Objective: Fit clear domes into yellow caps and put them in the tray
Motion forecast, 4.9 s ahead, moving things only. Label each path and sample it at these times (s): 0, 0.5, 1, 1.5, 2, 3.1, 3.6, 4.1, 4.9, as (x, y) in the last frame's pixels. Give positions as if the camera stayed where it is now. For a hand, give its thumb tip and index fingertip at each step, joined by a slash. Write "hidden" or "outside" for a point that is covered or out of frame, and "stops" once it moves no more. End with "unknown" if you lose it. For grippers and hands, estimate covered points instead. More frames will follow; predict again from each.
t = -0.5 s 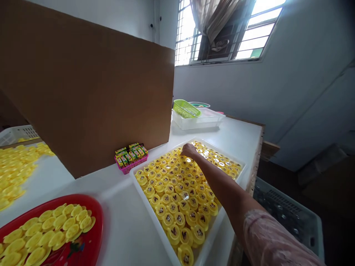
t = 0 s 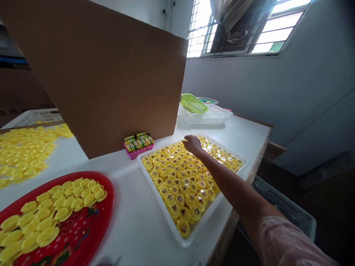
yellow plastic cap: (48, 236) (48, 236) (48, 236) (48, 236) (48, 236) (48, 236) (48, 236) (48, 236) (64, 232)
right hand: (182, 141)/(183, 142) outside outside outside outside outside outside outside outside

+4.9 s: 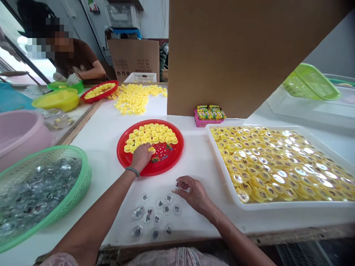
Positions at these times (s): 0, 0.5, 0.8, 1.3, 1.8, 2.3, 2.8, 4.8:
yellow plastic cap: (151, 150) (169, 167) (178, 185) (176, 185) (179, 184) (180, 184) (180, 184) hidden
clear plastic dome: (179, 185) (190, 190) (190, 191) (181, 183) (180, 183) (181, 182) (180, 183) hidden
left hand: (152, 151)/(151, 148) (170, 168)/(171, 162) (176, 187)/(181, 181) (176, 186)/(178, 178) stops
right hand: (175, 190)/(177, 185) (189, 195)/(187, 186) (190, 195)/(186, 186) (180, 186)/(177, 182) (183, 186)/(181, 186) stops

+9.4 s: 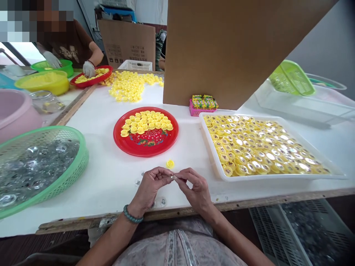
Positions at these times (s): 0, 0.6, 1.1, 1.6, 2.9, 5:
yellow plastic cap: (170, 164) (170, 164) (170, 164) (170, 164) (173, 168) (250, 158)
clear plastic dome: (172, 177) (171, 174) (172, 177) (171, 182) (180, 170) (249, 158)
left hand: (174, 178)/(171, 174) (171, 174)/(170, 169) (172, 177)/(168, 167) (171, 181)/(169, 165) (167, 169)/(174, 163) unknown
right hand: (179, 179)/(174, 175) (177, 182)/(172, 173) (174, 180)/(176, 174) (173, 190)/(168, 178) (177, 172)/(176, 168) (247, 162)/(246, 156)

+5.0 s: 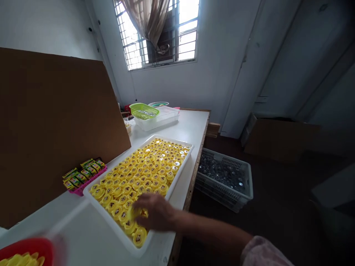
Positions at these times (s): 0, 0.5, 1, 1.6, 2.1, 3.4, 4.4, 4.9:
yellow plastic cap: (135, 214) (173, 155) hidden hidden hidden hidden hidden hidden
clear plastic dome: (135, 212) (173, 154) hidden hidden hidden hidden hidden hidden
right hand: (135, 221)/(133, 212) (176, 159)/(173, 156) (163, 168)/(158, 164) outside outside outside outside outside

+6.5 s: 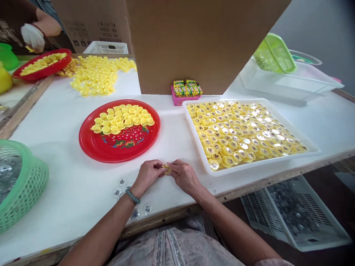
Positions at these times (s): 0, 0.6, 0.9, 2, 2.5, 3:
yellow plastic cap: (167, 169) (167, 169) (167, 169) (270, 145) (299, 147) hidden
clear plastic dome: (168, 168) (167, 168) (167, 169) (272, 144) (301, 146) hidden
right hand: (169, 171)/(164, 167) (169, 171)/(164, 167) (167, 174)/(165, 165) (270, 145)/(268, 141) (299, 146)/(302, 148) (273, 140)/(272, 132)

